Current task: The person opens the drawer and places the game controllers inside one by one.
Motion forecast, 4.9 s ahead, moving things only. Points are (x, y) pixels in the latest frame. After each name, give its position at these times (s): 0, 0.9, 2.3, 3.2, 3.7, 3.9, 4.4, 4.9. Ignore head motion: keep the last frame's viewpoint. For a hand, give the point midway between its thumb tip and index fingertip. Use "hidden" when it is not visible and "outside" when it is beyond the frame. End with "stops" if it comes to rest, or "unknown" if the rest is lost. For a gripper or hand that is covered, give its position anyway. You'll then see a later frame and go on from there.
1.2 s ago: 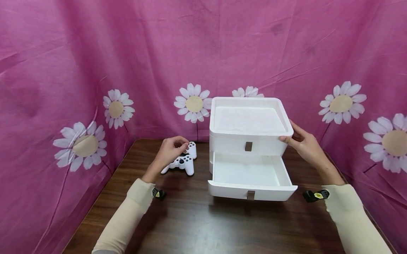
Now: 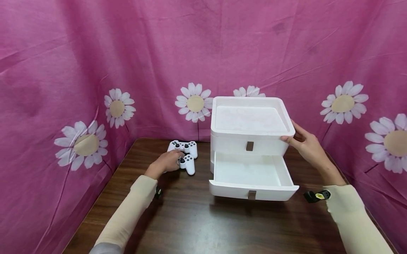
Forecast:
white game controller: (181, 162) (181, 163) (184, 156) (192, 152) (201, 150) (206, 150) (221, 152) (235, 154)
left hand: (183, 162) (185, 165) (188, 160) (196, 157) (206, 153) (211, 153) (223, 154) (238, 157)

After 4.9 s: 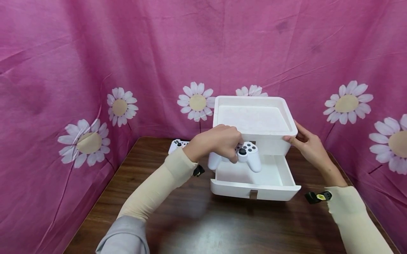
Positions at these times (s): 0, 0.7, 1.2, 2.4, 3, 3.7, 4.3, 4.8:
white game controller: (237, 153) (247, 156) (253, 160) (254, 171) stops
left hand: (240, 156) (251, 158) (258, 161) (259, 172) (258, 173) (257, 171) (262, 172) (260, 179)

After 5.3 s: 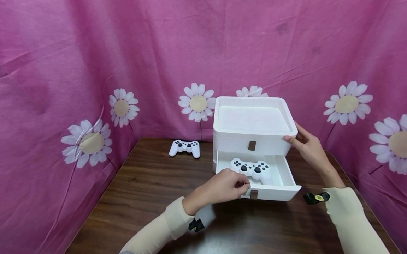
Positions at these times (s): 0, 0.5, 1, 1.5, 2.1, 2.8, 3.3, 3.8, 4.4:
white drawer with brown pull tab: (254, 181) (254, 181) (254, 181) (254, 181) (254, 181) (252, 175) (251, 169) (250, 163) (249, 159)
left hand: (254, 191) (255, 203) (257, 207) (263, 207) (266, 203) (263, 192) (261, 181) (259, 171) (258, 163)

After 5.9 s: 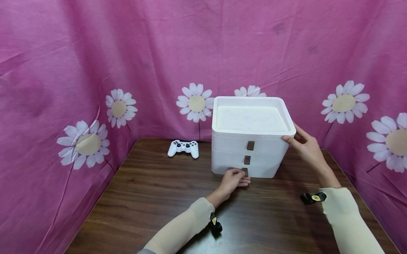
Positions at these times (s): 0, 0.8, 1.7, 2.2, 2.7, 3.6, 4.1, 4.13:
white drawer with brown pull tab: (246, 171) (246, 172) (246, 176) (247, 179) (248, 183) (249, 188) stops
left hand: (251, 175) (253, 177) (253, 186) (253, 194) (253, 203) (257, 212) stops

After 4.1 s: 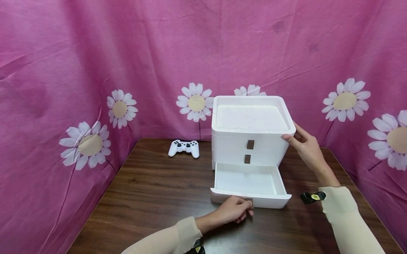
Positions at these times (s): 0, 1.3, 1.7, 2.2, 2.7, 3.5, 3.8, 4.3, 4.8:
left hand: (258, 212) (229, 170) (217, 156) (209, 145) (206, 136) (193, 136) (190, 138) (191, 144) (189, 149)

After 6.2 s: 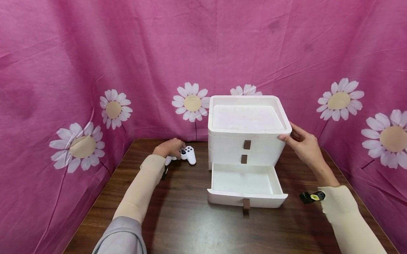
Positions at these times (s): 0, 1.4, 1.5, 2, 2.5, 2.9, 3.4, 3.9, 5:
white game controller: (181, 154) (181, 150) (180, 150) (183, 152) (189, 155) (197, 156) (212, 159) (225, 161) (240, 168)
left hand: (185, 154) (186, 151) (186, 152) (187, 155) (193, 157) (201, 159) (214, 161) (227, 162) (244, 168)

